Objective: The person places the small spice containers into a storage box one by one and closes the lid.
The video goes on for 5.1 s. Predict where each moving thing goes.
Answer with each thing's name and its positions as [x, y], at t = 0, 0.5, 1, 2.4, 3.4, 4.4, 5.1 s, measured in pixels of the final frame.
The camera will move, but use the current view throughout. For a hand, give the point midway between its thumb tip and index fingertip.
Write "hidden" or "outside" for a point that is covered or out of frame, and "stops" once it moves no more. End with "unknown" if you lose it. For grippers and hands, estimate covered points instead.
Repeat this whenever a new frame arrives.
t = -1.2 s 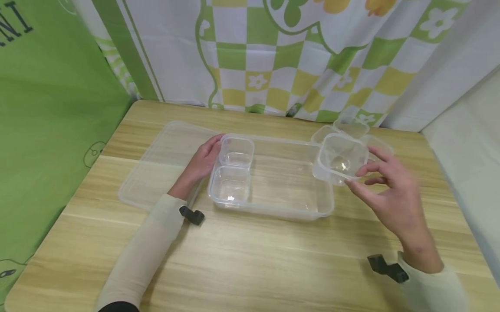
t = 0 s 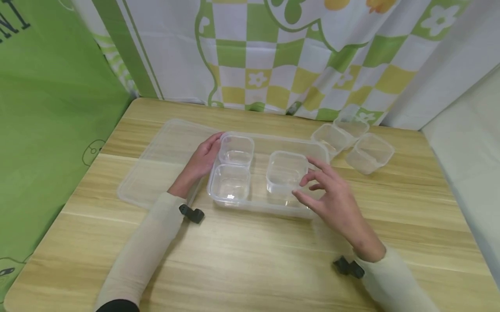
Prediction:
small clear plastic container: [286, 176] [277, 181] [272, 184] [267, 187] stops
right hand: [303, 191] [294, 194] [288, 197] [286, 199] [290, 186] [350, 159] [383, 155]

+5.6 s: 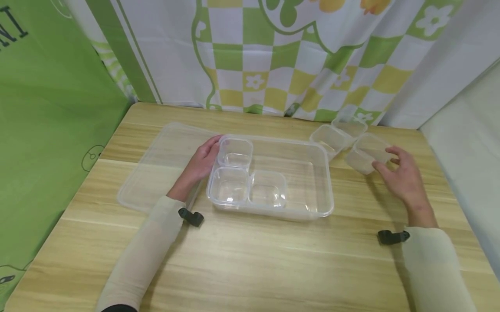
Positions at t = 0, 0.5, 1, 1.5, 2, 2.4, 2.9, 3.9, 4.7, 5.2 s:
small clear plastic container: [369, 153] [369, 153] [369, 153] [371, 153] [373, 152] [380, 148] [379, 143] [336, 143] [302, 148] [288, 152]
right hand: [383, 154] [380, 158] [379, 162] [381, 164] [384, 163] [391, 161] [393, 158] [354, 156] [318, 162] [304, 165]

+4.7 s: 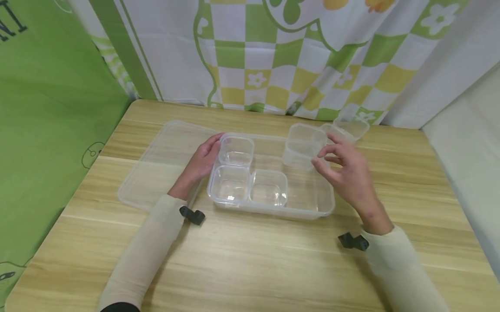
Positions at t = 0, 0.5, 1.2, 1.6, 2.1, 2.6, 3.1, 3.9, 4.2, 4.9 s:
small clear plastic container: [304, 147] [290, 151] [277, 154] [273, 156] stops
right hand: [320, 161] [305, 164] [291, 167] [287, 168] [285, 169] [284, 163] [284, 165] [304, 153] [327, 148] [342, 149]

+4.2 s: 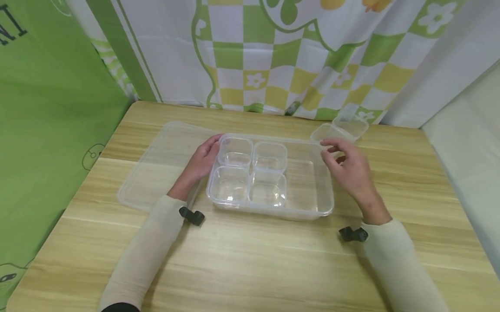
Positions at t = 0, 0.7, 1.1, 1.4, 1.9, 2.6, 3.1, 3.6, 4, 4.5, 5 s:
small clear plastic container: [328, 138] [328, 138] [328, 138] [328, 138] [329, 140] [329, 140] [330, 139] [335, 137] [340, 134] [346, 131] [345, 130]
right hand: [326, 148] [341, 149] [339, 153] [339, 153] [338, 152] [339, 153] [340, 152] [346, 149] [352, 146] [360, 143] [361, 143]

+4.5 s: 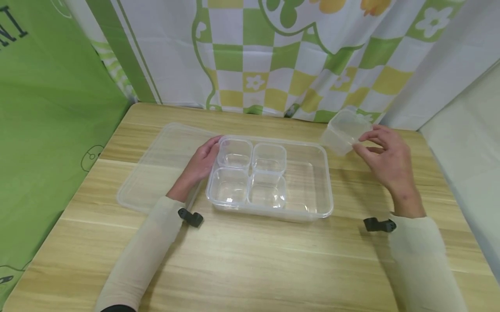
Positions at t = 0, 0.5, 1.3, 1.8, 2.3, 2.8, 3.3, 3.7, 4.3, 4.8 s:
small clear plastic container: [345, 133] [344, 132] [335, 137] [323, 145] [316, 150] [308, 157] [306, 160] [306, 162] stops
right hand: [359, 145] [359, 145] [352, 152] [343, 159] [337, 163] [329, 170] [327, 172] stops

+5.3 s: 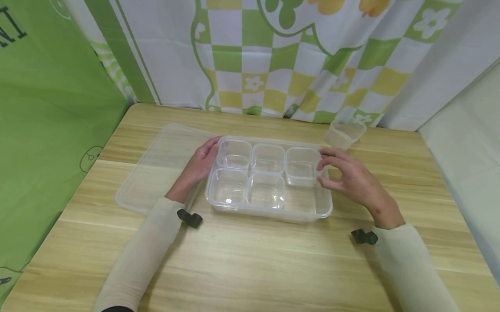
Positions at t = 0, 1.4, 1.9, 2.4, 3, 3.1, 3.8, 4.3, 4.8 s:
right hand: [323, 175] [320, 179] [319, 174] [325, 160] [346, 143] [348, 143] [358, 132] stops

